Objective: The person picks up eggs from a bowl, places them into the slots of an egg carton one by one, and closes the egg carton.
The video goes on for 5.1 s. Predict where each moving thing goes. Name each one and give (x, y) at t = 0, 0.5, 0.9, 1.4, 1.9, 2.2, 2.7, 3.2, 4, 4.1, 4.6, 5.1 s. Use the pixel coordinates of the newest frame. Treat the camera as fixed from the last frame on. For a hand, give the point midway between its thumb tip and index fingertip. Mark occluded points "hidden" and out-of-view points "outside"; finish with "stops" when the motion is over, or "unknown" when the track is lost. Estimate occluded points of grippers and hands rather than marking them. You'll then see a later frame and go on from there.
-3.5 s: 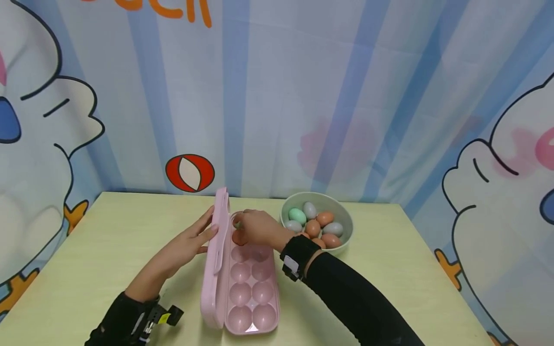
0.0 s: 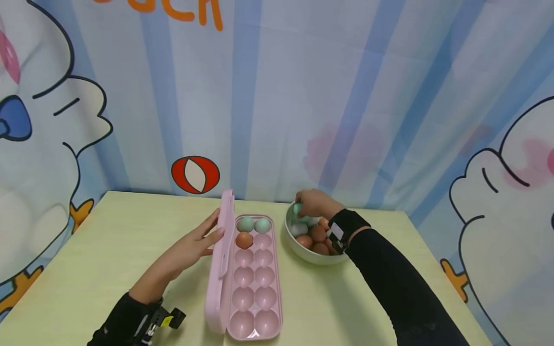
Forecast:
mint green egg: (299, 209) (288, 207) (276, 210) (264, 221) (261, 232) (261, 235) (261, 238) stops
right hand: (294, 206) (283, 204) (272, 207) (262, 218) (259, 227) (259, 230) (260, 232) (260, 230) (260, 231) (261, 229) (276, 215) (291, 208)

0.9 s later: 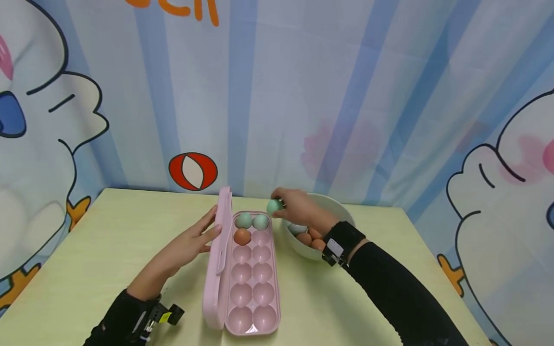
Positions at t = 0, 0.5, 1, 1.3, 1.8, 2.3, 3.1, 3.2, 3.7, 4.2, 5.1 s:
mint green egg: (274, 207) (262, 218) (259, 229) (259, 232) (259, 234) stops
right hand: (271, 204) (260, 214) (257, 224) (257, 227) (258, 228) (258, 227) (259, 228) (259, 226) (274, 212) (289, 204) (292, 228)

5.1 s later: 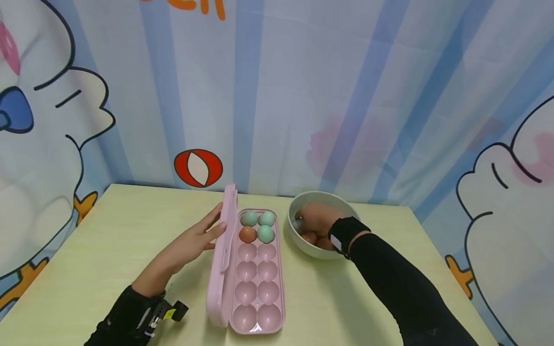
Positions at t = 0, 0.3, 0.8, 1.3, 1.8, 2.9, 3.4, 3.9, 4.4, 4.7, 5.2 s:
gray egg: (299, 224) (299, 224) (301, 219) (300, 217) (296, 211) (255, 237) (249, 248) (245, 251) stops
right hand: (297, 227) (298, 226) (297, 215) (296, 214) (290, 209) (255, 232) (247, 241) stops

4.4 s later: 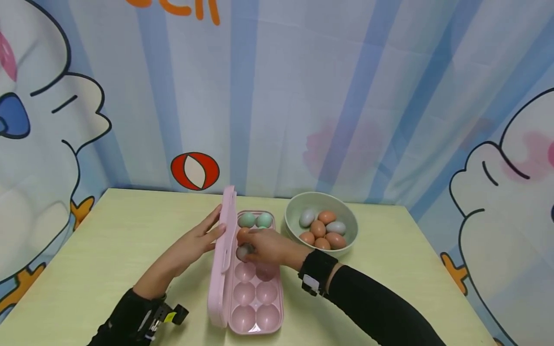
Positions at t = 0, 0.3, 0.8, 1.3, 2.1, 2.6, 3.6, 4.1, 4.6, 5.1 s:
right hand: (245, 245) (246, 246) (244, 244) (245, 243) (261, 228) (277, 214) (298, 216) stops

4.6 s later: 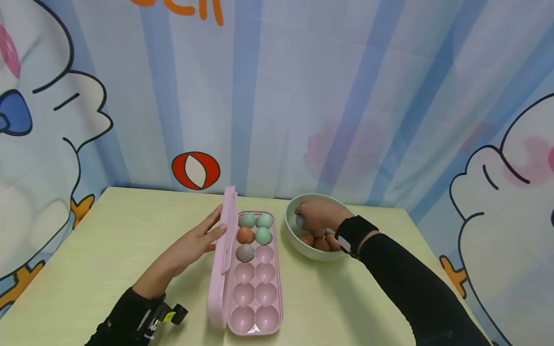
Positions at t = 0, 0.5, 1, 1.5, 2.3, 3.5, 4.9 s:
gray egg: (300, 221) (299, 219) (295, 219) (286, 226) (270, 250) (264, 253) (264, 252)
right hand: (298, 219) (295, 218) (291, 216) (283, 223) (270, 244) (265, 245) (276, 226)

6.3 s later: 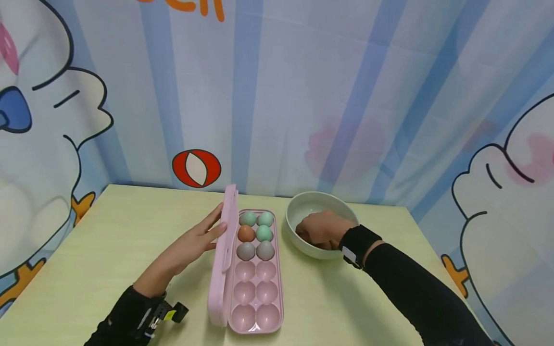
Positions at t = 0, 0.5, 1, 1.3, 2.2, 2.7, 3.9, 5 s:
brown egg: (305, 234) (303, 232) (302, 227) (302, 224) (282, 230) (268, 242) (248, 270) (244, 271)
right hand: (300, 235) (295, 230) (298, 222) (299, 219) (280, 226) (267, 239) (250, 262) (246, 261)

